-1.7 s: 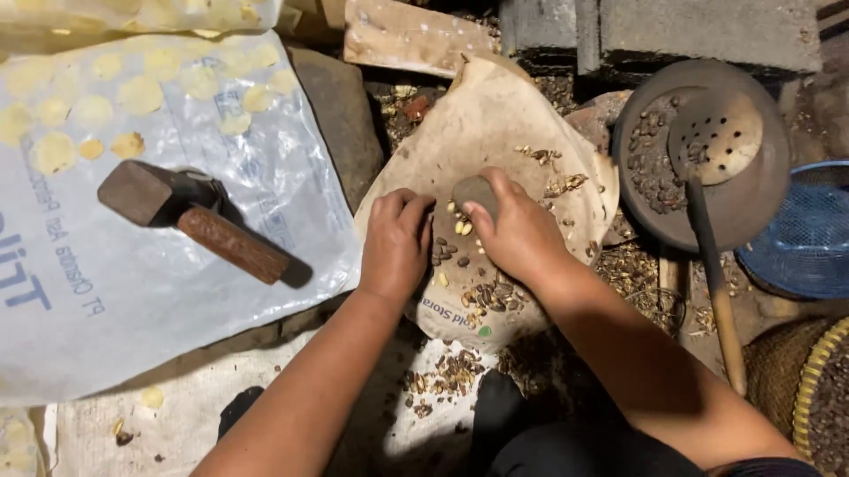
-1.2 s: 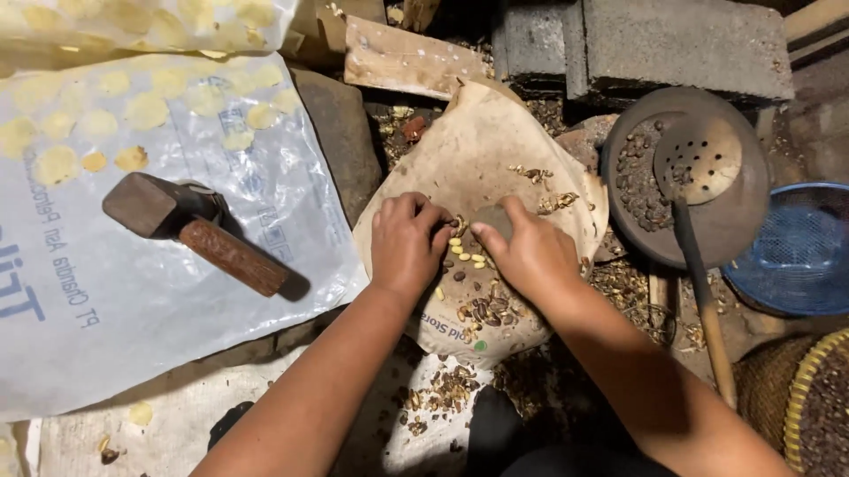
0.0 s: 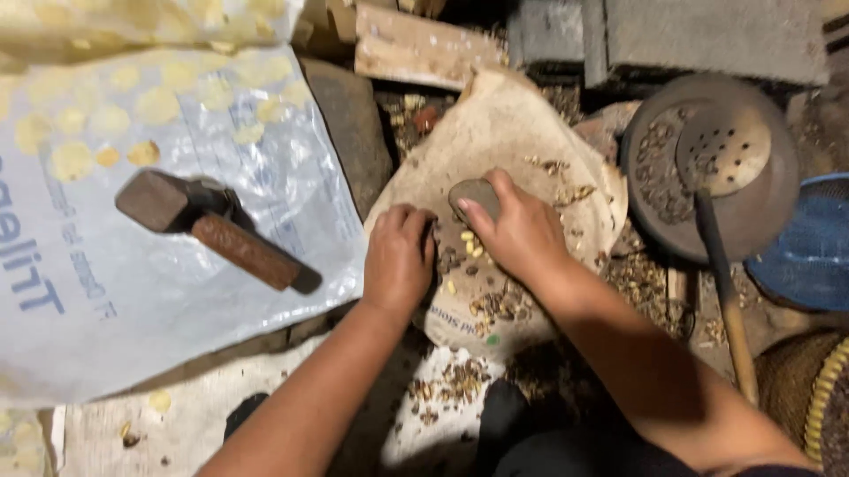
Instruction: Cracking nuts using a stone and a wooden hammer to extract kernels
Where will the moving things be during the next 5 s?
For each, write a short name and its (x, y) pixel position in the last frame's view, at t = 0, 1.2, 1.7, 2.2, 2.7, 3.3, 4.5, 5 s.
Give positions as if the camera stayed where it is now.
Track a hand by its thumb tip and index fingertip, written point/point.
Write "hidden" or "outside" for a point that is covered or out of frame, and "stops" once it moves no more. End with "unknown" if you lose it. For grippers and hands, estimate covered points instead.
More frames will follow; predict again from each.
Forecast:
round grey stone: (474, 200) (509, 218) (485, 210) (479, 218) (526, 191) stops
handful of pale yellow kernels: (471, 244) (471, 244) (471, 244) (471, 244) (471, 244) (471, 244) (471, 244) (482, 260)
left hand: (431, 236)/(434, 222) (459, 226)/(443, 224) (434, 217)/(446, 212) (441, 221)/(446, 219) (466, 232)/(473, 223) (403, 201)/(410, 205) (395, 171)/(401, 198) (439, 221)/(440, 220)
right hand: (467, 206)/(486, 183) (499, 219)/(521, 200) (479, 218)/(499, 188) (477, 226)/(495, 203) (499, 260)/(490, 236) (490, 248)/(497, 243) (506, 254)/(502, 245) (502, 272)/(486, 257)

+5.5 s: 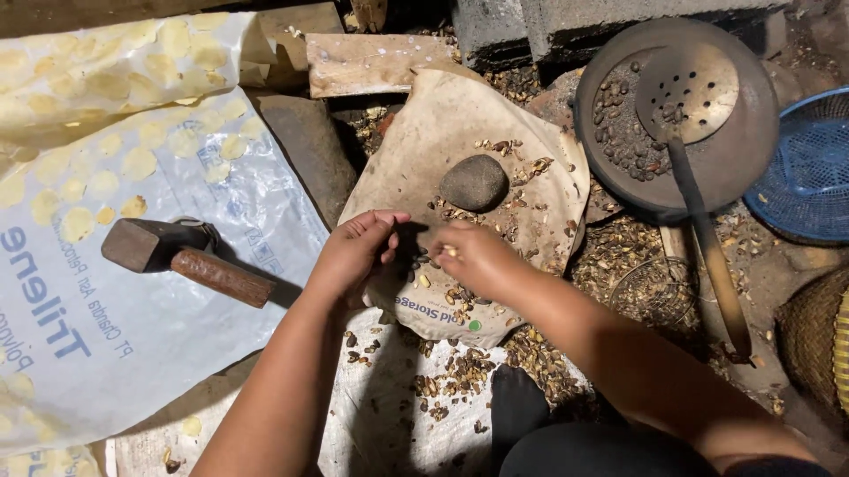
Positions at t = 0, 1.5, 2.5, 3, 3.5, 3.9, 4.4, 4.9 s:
hammer with wooden handle: (179, 260) (179, 260) (19, 45) (121, 113) (57, 77) (92, 113) outside (43, 146)
handful of pale yellow kernels: (448, 250) (276, 149) (222, 155) (175, 175) hidden hidden hidden hidden
left hand: (387, 218)/(401, 217) (228, 122)/(260, 122) (189, 157)/(179, 156) (144, 188)/(130, 179) (160, 173)/(143, 170) (119, 210)/(108, 199) (163, 193)/(149, 191) (92, 227)/(70, 214)
right hand: (441, 256)/(432, 254) (347, 210)/(320, 183) (116, 108)/(144, 72) (177, 153)/(201, 119) (145, 126)/(181, 132) (162, 156)/(179, 113) (8, 117)/(14, 130) (134, 184)/(149, 154)

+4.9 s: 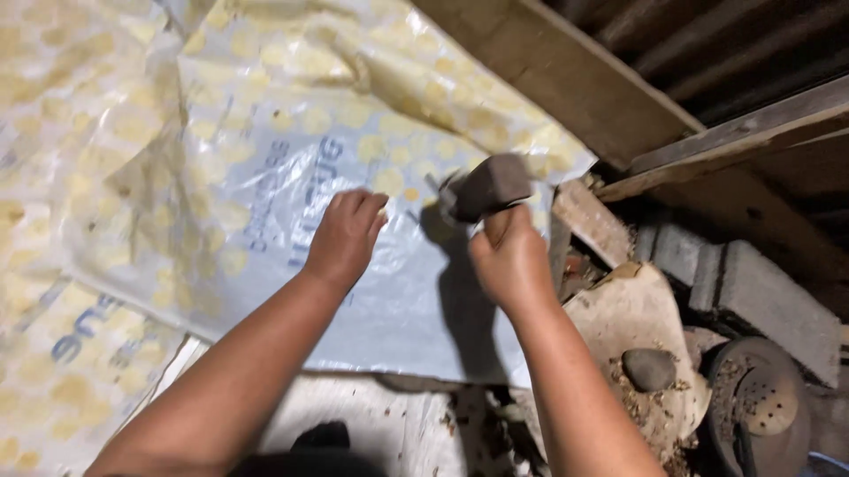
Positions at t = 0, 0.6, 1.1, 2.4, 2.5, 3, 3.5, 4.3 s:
hammer with wooden handle: (488, 195) (588, 149) (462, 186) (496, 167) (414, 217) (425, 166) (412, 212) (379, 165)
left hand: (385, 220)/(385, 202) (411, 231)/(401, 214) (362, 217)/(361, 209) (382, 212)/(382, 192) (347, 185)/(347, 175) (335, 201)/(335, 191) (337, 198)/(345, 188) (327, 209)/(341, 191)
right hand: (478, 241)/(500, 230) (525, 197)/(546, 187) (449, 230)/(479, 214) (459, 201)/(485, 189) (418, 254)/(451, 222) (418, 213)/(448, 206) (418, 255)/(432, 244) (393, 209)/(408, 196)

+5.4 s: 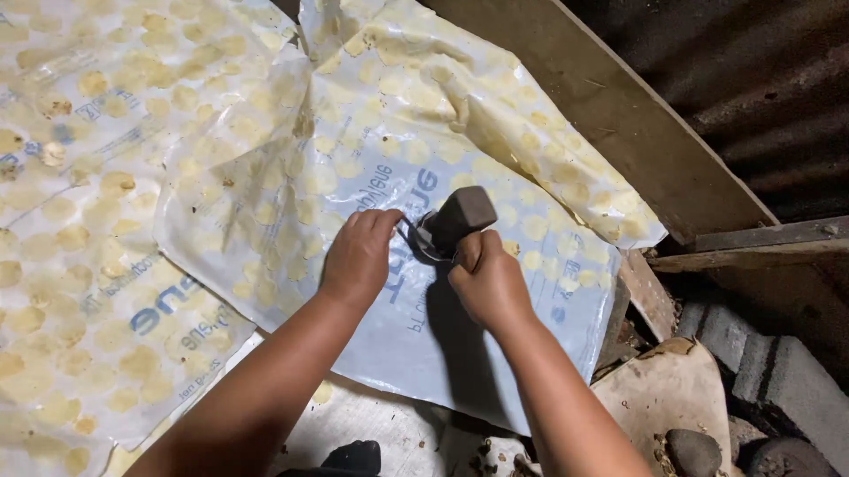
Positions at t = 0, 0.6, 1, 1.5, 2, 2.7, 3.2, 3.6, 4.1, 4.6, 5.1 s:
round grey stone: (692, 453) (692, 453) (692, 453) (692, 453) (692, 453) (692, 453) (663, 438) (666, 470) (631, 439) outside (617, 473)
hammer with wooden handle: (458, 225) (449, 229) (451, 214) (606, 251) (590, 274) stops
white Trilene plastic sheet with flattened yellow chips: (395, 235) (394, 228) (399, 223) (401, 240) (416, 235) (574, 335) stops
left hand: (388, 229)/(400, 215) (374, 209)/(381, 176) (395, 210)/(387, 168) (434, 263)/(411, 219) (410, 261)/(394, 214) outside (563, 451)/(589, 415) (611, 450)/(618, 435) (602, 429)/(611, 422) stops
right hand: (457, 272)/(475, 259) (454, 270)/(477, 246) (447, 261)/(468, 240) (578, 282)/(601, 279) (651, 364)/(645, 341) (640, 458)/(640, 418) (667, 460)/(669, 422) outside/(680, 455) (642, 456)/(637, 430) outside/(626, 466) outside/(626, 455)

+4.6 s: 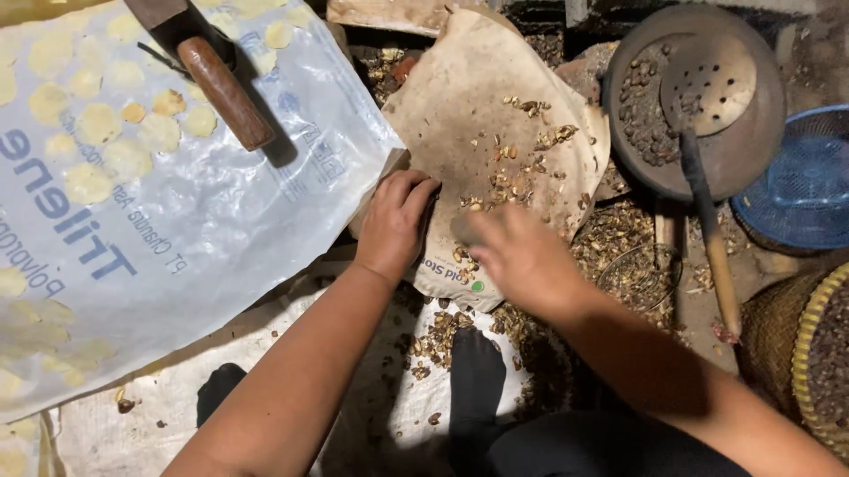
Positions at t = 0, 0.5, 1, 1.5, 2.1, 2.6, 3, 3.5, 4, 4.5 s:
round grey stone: (474, 228) (484, 225) (516, 198) (484, 181) (493, 183) (478, 167) (475, 201) (476, 178) (470, 189) (510, 174)
left hand: (424, 199)/(437, 180) (438, 198)/(435, 182) (456, 192)/(441, 186) (431, 201)/(437, 181) (461, 202)/(444, 172) (436, 204)/(443, 183) (449, 199)/(436, 195) (430, 201)/(430, 183) (442, 184)/(432, 181) (449, 200)/(434, 170)
right hand: (471, 248)/(463, 219) (482, 235)/(485, 201) (513, 214)/(531, 178) (481, 192)/(493, 161) (492, 192)/(502, 159) (484, 178)/(487, 145) (483, 210)/(480, 184) (480, 192)/(486, 160) (475, 205)/(484, 168) (507, 186)/(519, 153)

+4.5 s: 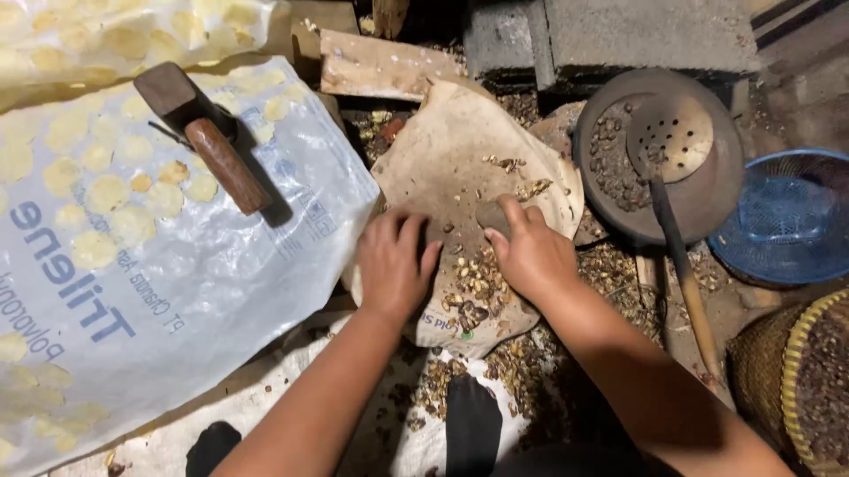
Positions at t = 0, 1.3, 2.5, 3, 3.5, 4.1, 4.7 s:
round grey stone: (494, 219) (453, 216) (450, 233) (447, 226) (450, 234) (462, 219) (454, 238)
left hand: (438, 244)/(422, 217) (415, 243)/(409, 222) (417, 241)/(414, 228) (416, 242)/(418, 223) (430, 235)/(417, 235) (414, 248)/(417, 228) (432, 234)/(419, 228)
right hand: (491, 232)/(500, 201) (454, 233)/(458, 197) (447, 252)/(451, 216) (451, 245)/(452, 205) (455, 255)/(458, 220) (459, 234)/(470, 200) (461, 250)/(465, 221)

